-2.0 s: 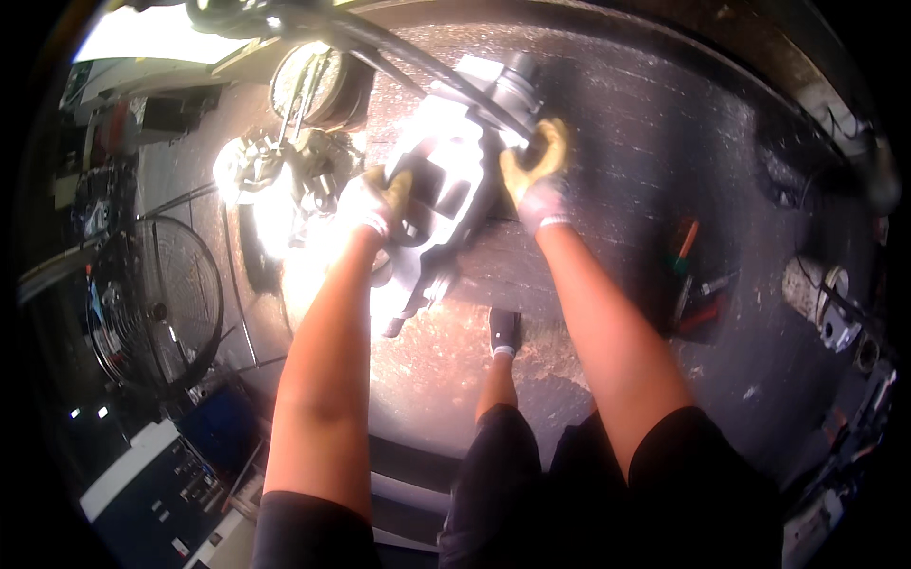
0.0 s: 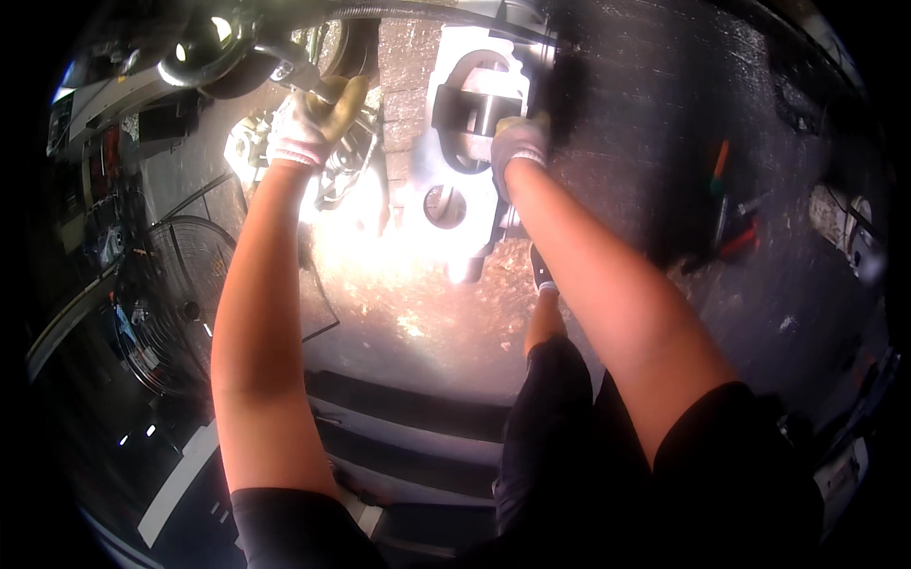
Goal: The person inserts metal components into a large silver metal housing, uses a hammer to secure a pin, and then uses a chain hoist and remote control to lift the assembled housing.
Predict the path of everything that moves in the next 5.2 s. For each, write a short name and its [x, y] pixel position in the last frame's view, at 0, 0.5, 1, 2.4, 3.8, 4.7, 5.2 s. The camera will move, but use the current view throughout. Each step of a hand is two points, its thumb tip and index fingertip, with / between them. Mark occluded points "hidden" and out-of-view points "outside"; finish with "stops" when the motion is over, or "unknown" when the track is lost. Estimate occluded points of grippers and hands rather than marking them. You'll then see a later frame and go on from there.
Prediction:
large silver metal housing: [481, 135] [482, 128] [483, 127] [468, 127] [362, 110] [508, 126] [487, 134]
hoist hook with black lifting slings: [263, 54] [263, 64] [270, 52] outside hidden outside outside
left hand: [365, 84]/[355, 99] [362, 82]/[370, 77] [324, 64]/[331, 69] outside unknown
right hand: [515, 145]/[519, 137] [469, 145]/[526, 118] [500, 119]/[524, 122] [503, 119]/[514, 124] [437, 142]/[445, 127] [531, 129]/[536, 107] [516, 129]/[529, 109]

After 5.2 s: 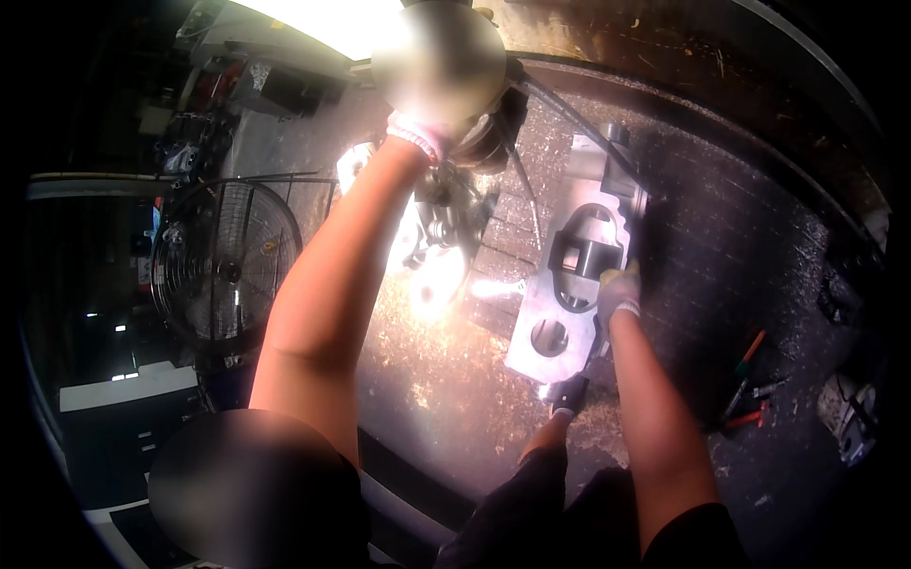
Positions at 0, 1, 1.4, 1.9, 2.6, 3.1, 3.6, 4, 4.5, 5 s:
large silver metal housing: [581, 267] [589, 266] [588, 260] [592, 262] [580, 259] [581, 267] [563, 248] [565, 241] [555, 249] [562, 264]
hoist hook with black lifting slings: [491, 64] [430, 66] [429, 127] [419, 271] [473, 268] [464, 235] stops
left hand: [499, 75]/[488, 26] [448, 85]/[398, 59] [421, 136]/[417, 138] [445, 224]/[450, 224] [505, 260]/[495, 232] [549, 304]/[503, 256] [533, 314]/[491, 270] [522, 310]/[482, 264] [518, 314]/[481, 264] [516, 310]/[490, 257]
right hand: [607, 273]/[623, 259] [621, 272]/[632, 256] [616, 262]/[629, 249] [622, 264]/[623, 260] [594, 265]/[625, 257] [608, 265]/[624, 260] [603, 261]/[615, 258] [600, 259]/[621, 255] [754, 332]/[769, 344] [766, 330]/[760, 334]

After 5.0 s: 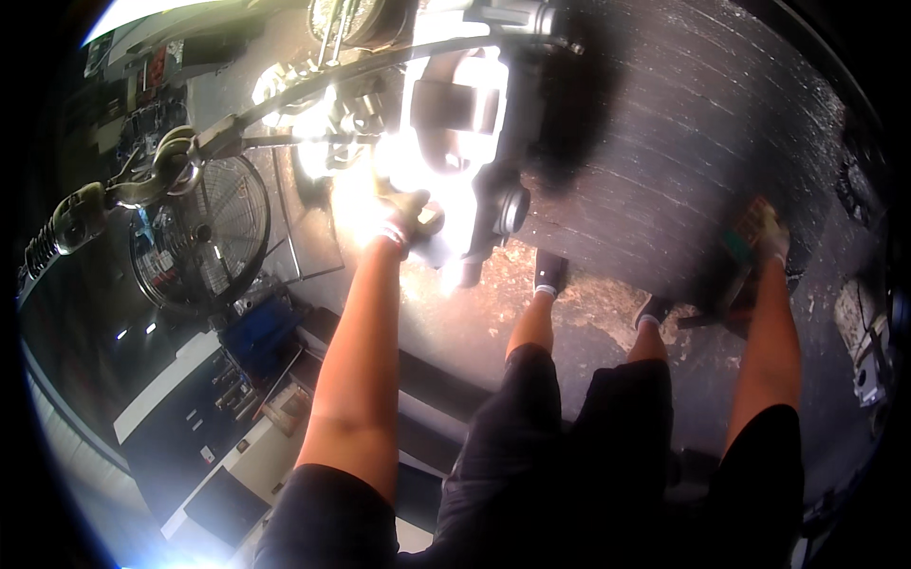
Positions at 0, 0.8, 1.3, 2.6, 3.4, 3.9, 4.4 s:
large silver metal housing: [463, 131] [460, 117] [467, 127] [454, 131] [455, 121] [499, 109] [473, 114]
orange and green remote control: [746, 230] [704, 283] [482, 231] [473, 224] [510, 173] [605, 163] [541, 159]
hoist hook with black lifting slings: [182, 156] [182, 156] [182, 156] [182, 156] [182, 156] [182, 156] [159, 47]
left hand: [415, 195]/[373, 144] [417, 190]/[376, 144] [428, 173]/[390, 132] [416, 172]/[385, 133] [422, 169]/[397, 130] [430, 172]/[411, 119] outside
right hand: [764, 205]/[756, 208] [726, 236]/[706, 227] [517, 121]/[504, 139] [527, 141]/[516, 141] [499, 93]/[509, 119] [553, 114]/[561, 116] [505, 103]/[501, 110]

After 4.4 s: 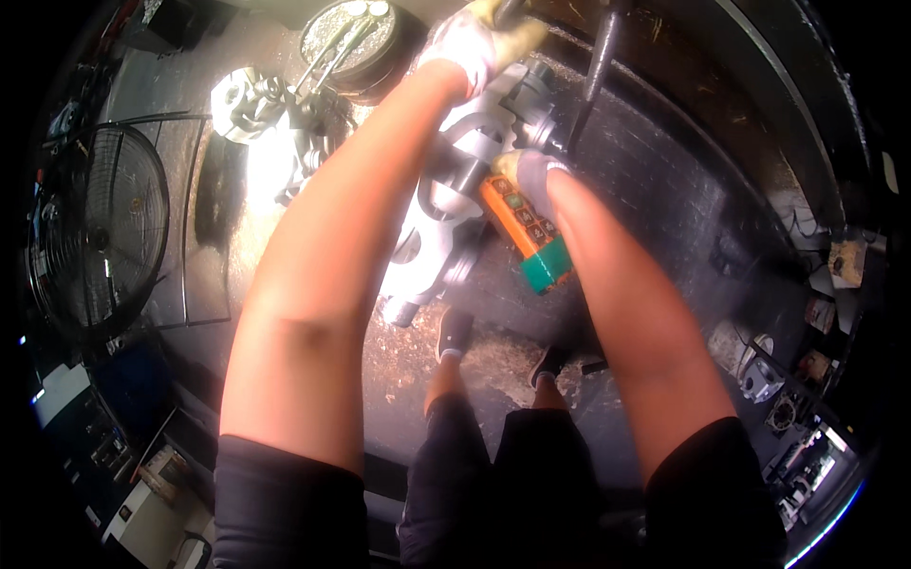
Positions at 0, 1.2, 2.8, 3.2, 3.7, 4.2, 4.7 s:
large silver metal housing: [463, 185] [476, 233] [445, 205] [427, 201] [453, 218] [445, 241] [454, 237]
orange and green remote control: [524, 232] [562, 270] [614, 266] stops
hoist hook with black lifting slings: [555, 21] [522, 148] stops
left hand: [530, 36]/[512, 20] [459, 224]/[432, 216] [433, 216]/[436, 219] [446, 246]/[448, 248] [459, 252]/[452, 254] [465, 289]/[470, 288] [340, 79]/[346, 78]
right hand: [496, 183]/[486, 187] [513, 220]/[525, 214] [537, 325]/[511, 341] [524, 317]/[508, 325] [541, 353]/[531, 347] [560, 357]/[553, 352] [558, 351]/[558, 346]

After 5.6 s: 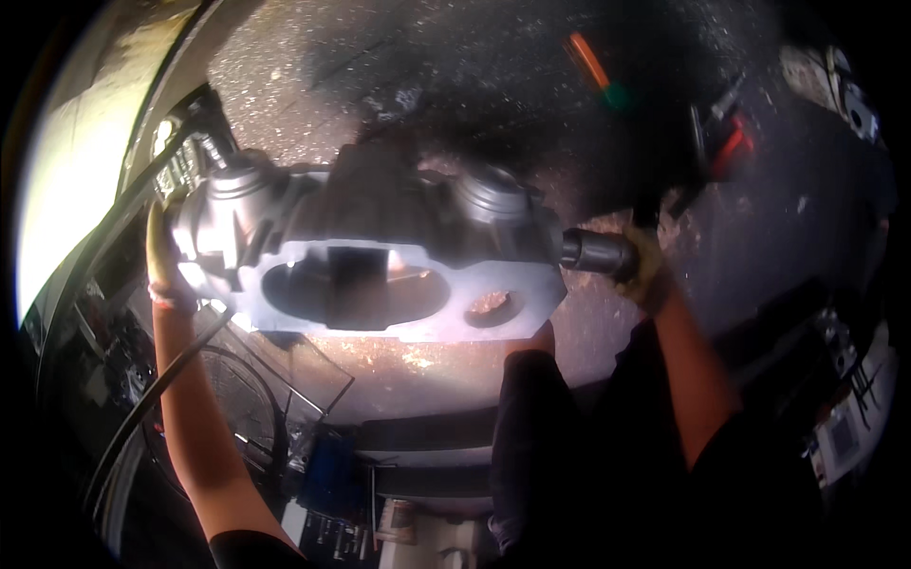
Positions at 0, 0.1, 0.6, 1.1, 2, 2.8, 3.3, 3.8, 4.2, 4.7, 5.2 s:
large silver metal housing: [370, 256] [378, 250] [390, 265] [420, 265] [441, 260] [365, 193] [369, 194] [359, 212] [365, 202] [368, 204] [375, 186]
left hand: [162, 200]/[187, 183] [167, 209]/[193, 191] [177, 233]/[202, 216] [176, 244]/[188, 231] [199, 210]/[240, 188] [161, 222]/[187, 206] [163, 217]/[190, 198] [155, 232]/[181, 213] [166, 216]/[192, 192] [176, 224]/[192, 211] [190, 234]/[183, 212]
right hand: [631, 223]/[607, 238] [613, 268]/[631, 227] [656, 206]/[634, 224] [701, 244]/[684, 223] [709, 241]/[698, 220] [601, 173]/[597, 174] [597, 84]/[615, 45] [591, 57]/[597, 60] [598, 48]/[601, 60] [603, 50]/[609, 61] [606, 52]/[611, 67]

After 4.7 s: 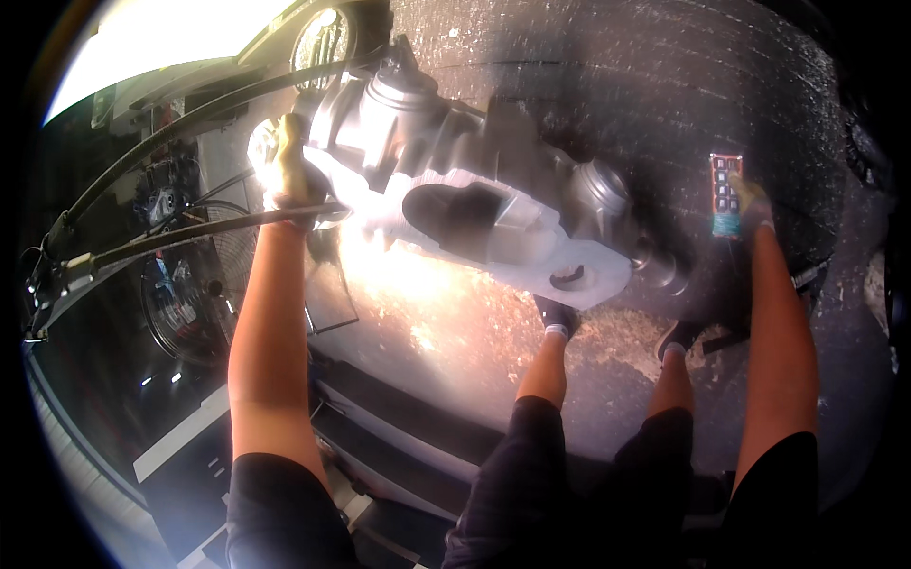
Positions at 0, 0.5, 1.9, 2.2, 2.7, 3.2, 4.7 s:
large silver metal housing: [463, 199] [476, 183] [509, 123] [524, 115] [537, 125] [559, 188] [488, 132]
orange and green remote control: [726, 195] [727, 197] [737, 212] stops
left hand: [285, 121]/[305, 117] [292, 133]/[295, 109] [362, 157]/[381, 146] [478, 96]/[437, 109] [483, 55]/[457, 55] [484, 86]/[488, 75] [501, 222]/[514, 231]
right hand: [730, 173]/[729, 185] [731, 176]/[728, 190] [601, 175]/[627, 146] [612, 143]/[643, 135] [612, 139]/[640, 148] [651, 235]/[650, 215] [639, 309]/[625, 297]

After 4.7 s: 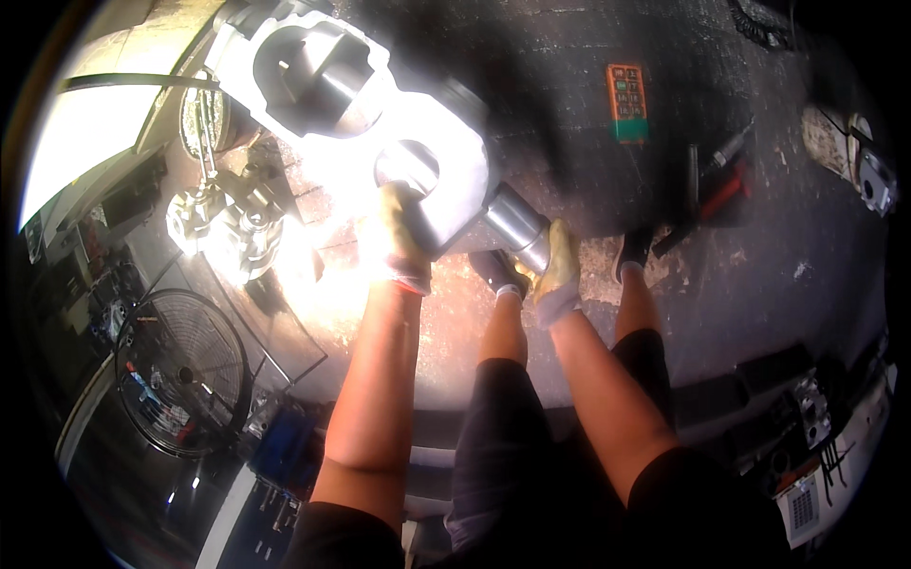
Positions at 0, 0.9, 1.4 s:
left hand: [389, 186]/[405, 191] [362, 179]/[378, 155] [378, 177]/[389, 152]
right hand: [562, 224]/[548, 222] [508, 240]/[525, 222] [560, 224]/[537, 217]

